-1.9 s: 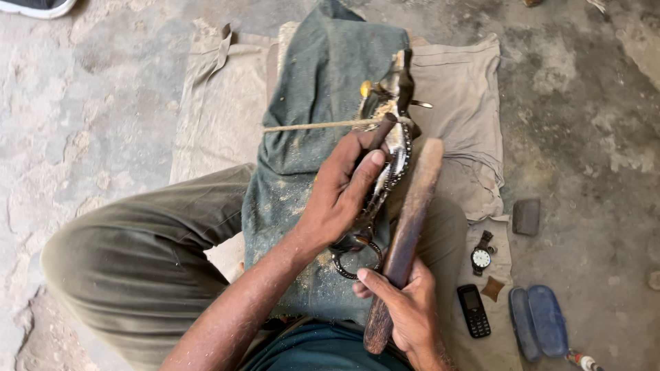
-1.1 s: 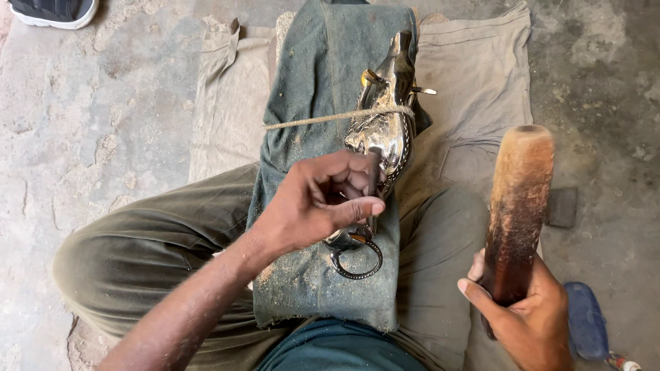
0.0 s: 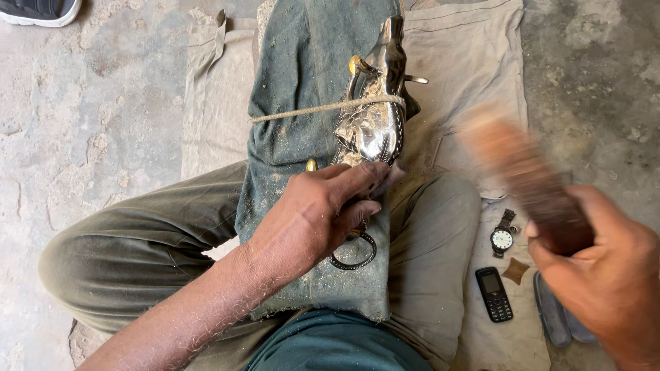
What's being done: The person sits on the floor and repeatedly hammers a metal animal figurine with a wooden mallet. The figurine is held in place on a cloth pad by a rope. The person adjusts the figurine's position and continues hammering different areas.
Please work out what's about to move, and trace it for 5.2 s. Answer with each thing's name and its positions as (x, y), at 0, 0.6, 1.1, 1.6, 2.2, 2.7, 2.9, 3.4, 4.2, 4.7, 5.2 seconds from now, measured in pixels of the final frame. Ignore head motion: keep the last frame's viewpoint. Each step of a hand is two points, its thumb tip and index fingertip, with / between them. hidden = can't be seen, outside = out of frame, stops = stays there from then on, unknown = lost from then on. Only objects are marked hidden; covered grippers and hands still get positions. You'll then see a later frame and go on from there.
wooden mallet stick: (528, 183) (495, 183) (492, 186) (504, 172) (494, 175) (543, 131) (502, 162) (551, 128) (526, 176) (579, 118) (472, 191)
small metal punch: (384, 181) (388, 185) (387, 183) (388, 183) (387, 180) (383, 180) (381, 176) (387, 175) (390, 180) (386, 181) (352, 200)
left hand: (376, 211)/(392, 170) (379, 212)/(394, 174) (377, 214)/(387, 176) (378, 208)/(395, 164) (378, 211)/(389, 167) (376, 208)/(388, 161) (377, 204)/(388, 158) (379, 206)/(387, 164) (388, 204)/(388, 164) (384, 209)/(380, 176) (371, 213)/(359, 191)
right hand: (536, 235)/(542, 210) (524, 241)/(520, 197) (526, 232)/(521, 194) (536, 229)/(530, 194) (535, 222)/(531, 183) (531, 204)/(531, 163) (541, 226)/(529, 175) (548, 213)/(549, 161) (586, 229)/(576, 180) (596, 221)/(600, 186) (544, 243)/(537, 181)

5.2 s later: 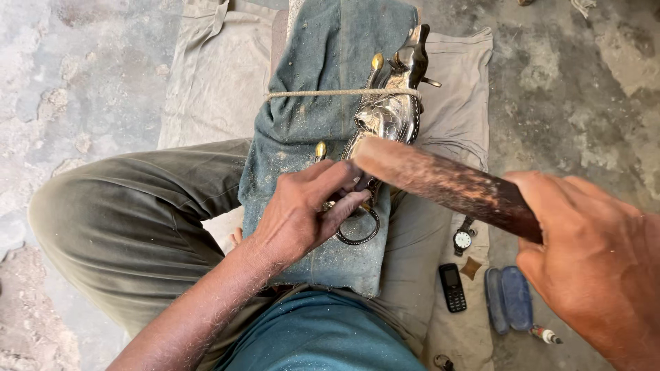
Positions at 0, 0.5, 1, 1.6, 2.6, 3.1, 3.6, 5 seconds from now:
wooden mallet stick: (454, 188) (439, 191) (497, 166) (450, 196) (484, 190) (466, 194) (441, 207) (423, 220)
small metal punch: (353, 183) (351, 182) (354, 178) (350, 184) (352, 191) (347, 194) (348, 200) hidden
left hand: (369, 197)/(360, 176) (358, 199)/(352, 169) (354, 198)/(348, 170) (352, 203)/(353, 180) (351, 208)/(347, 187) (348, 207)/(342, 188) (346, 212)/(348, 190) (335, 217)/(337, 204)
right hand: (509, 235)/(508, 182) (509, 248)/(505, 195) (491, 220)/(511, 174) (504, 248)/(504, 190) (491, 230)/(513, 186) (495, 244)/(511, 195) (501, 238)/(504, 194) (501, 244)/(488, 199)

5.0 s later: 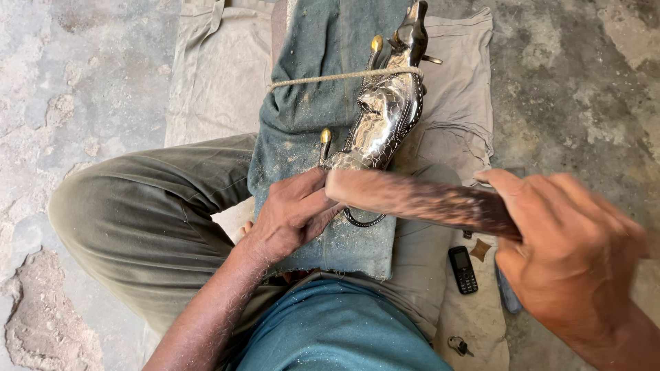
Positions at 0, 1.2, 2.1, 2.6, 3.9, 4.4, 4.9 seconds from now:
wooden mallet stick: (431, 202) (510, 168) (482, 169) (487, 164) (440, 188) (408, 208) (536, 183)
small metal punch: hidden (352, 159) (377, 180) (368, 169) (372, 132) (336, 143) (378, 139)
left hand: (344, 205)/(345, 191) (363, 185)/(358, 159) (370, 192)/(375, 167) (365, 185)/(370, 161) (383, 153)/(375, 141) (354, 160)/(347, 149) (375, 169)/(372, 154)
right hand: (511, 221)/(496, 177) (543, 205)/(549, 161) (558, 192)/(532, 148) (555, 183)/(540, 145) (405, 231)/(413, 209) (376, 246)/(384, 227) (463, 235)/(488, 201)

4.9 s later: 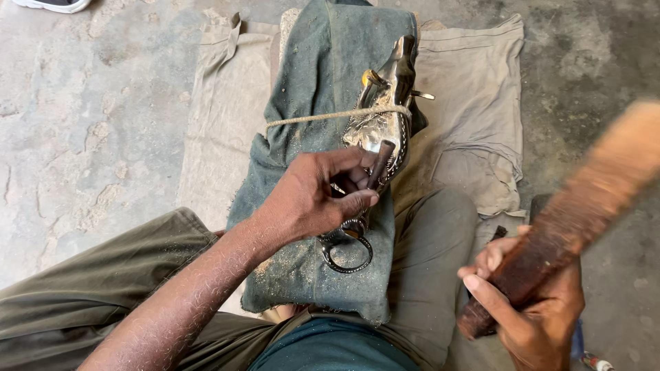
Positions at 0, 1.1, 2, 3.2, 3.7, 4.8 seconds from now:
wooden mallet stick: (562, 222) (560, 175) (531, 157) (567, 113) (509, 154) (654, 95)
small metal punch: (378, 170) (404, 187) (401, 179) (394, 179) (388, 179) (389, 181)
left hand: (374, 202)/(372, 185) (388, 218)/(405, 175) (386, 208)/(402, 167) (383, 205)/(393, 165) (378, 204)/(386, 163) (384, 208)/(387, 163)
right hand: (476, 275)/(505, 238) (542, 252)/(549, 217) (531, 229)/(532, 191) (535, 213)/(540, 175) (541, 207)/(529, 177) (611, 222)/(622, 195)

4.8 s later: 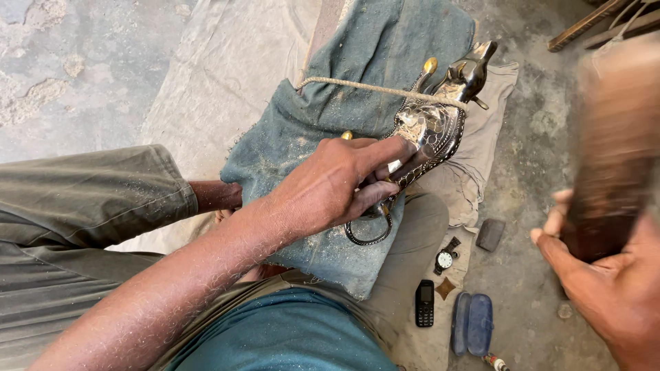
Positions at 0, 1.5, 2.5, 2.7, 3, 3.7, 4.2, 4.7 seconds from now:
wooden mallet stick: (614, 160) (628, 178) outside outside (636, 204) outside (651, 195) (586, 201)
small metal punch: (408, 168) (411, 176) (419, 184) (415, 184) (418, 186) (407, 185) stops
left hand: (395, 192)/(413, 151) (401, 198)/(417, 158) (404, 205)/(426, 170) (402, 206)/(427, 172) (405, 207)/(422, 173) (396, 202)/(419, 174) stops
right hand: (553, 250)/(567, 230) (561, 238)/(588, 203) (584, 253)/(606, 217) (593, 255)/(620, 228) (597, 265)/(607, 222) (586, 258)/(620, 221) (588, 244)/(618, 213) (597, 253)/(617, 221)

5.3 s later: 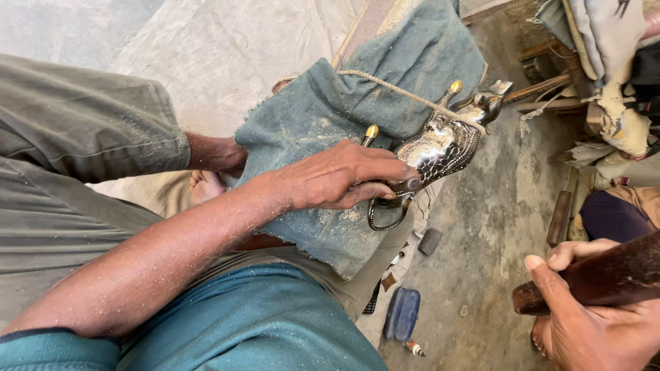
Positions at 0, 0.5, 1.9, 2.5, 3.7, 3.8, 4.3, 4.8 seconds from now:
wooden mallet stick: (608, 276) (577, 248) (384, 235) (387, 274) (342, 253) (344, 253) (355, 264) (396, 283)
small metal punch: (406, 187) (404, 127) (373, 118) (360, 91) (319, 92) (316, 93) (331, 111) (330, 205)
metal animal figurine: (436, 149) (436, 149) (389, 153) (382, 131) (320, 150) (322, 150) (353, 161) (386, 169)
left hand: (394, 198)/(414, 180) (402, 153)/(416, 126) (376, 128)/(355, 131) (375, 159)/(367, 99) (329, 147)/(316, 100) (334, 146)/(318, 87) (365, 148)/(327, 132) (334, 215)/(348, 196)
right hand: (539, 259)/(553, 261) (485, 260)/(505, 251) (401, 222)/(391, 212) (398, 270)/(404, 248) (351, 235)/(360, 224) (353, 233)/(363, 222) (369, 237)/(375, 224) (394, 273)/(388, 260)

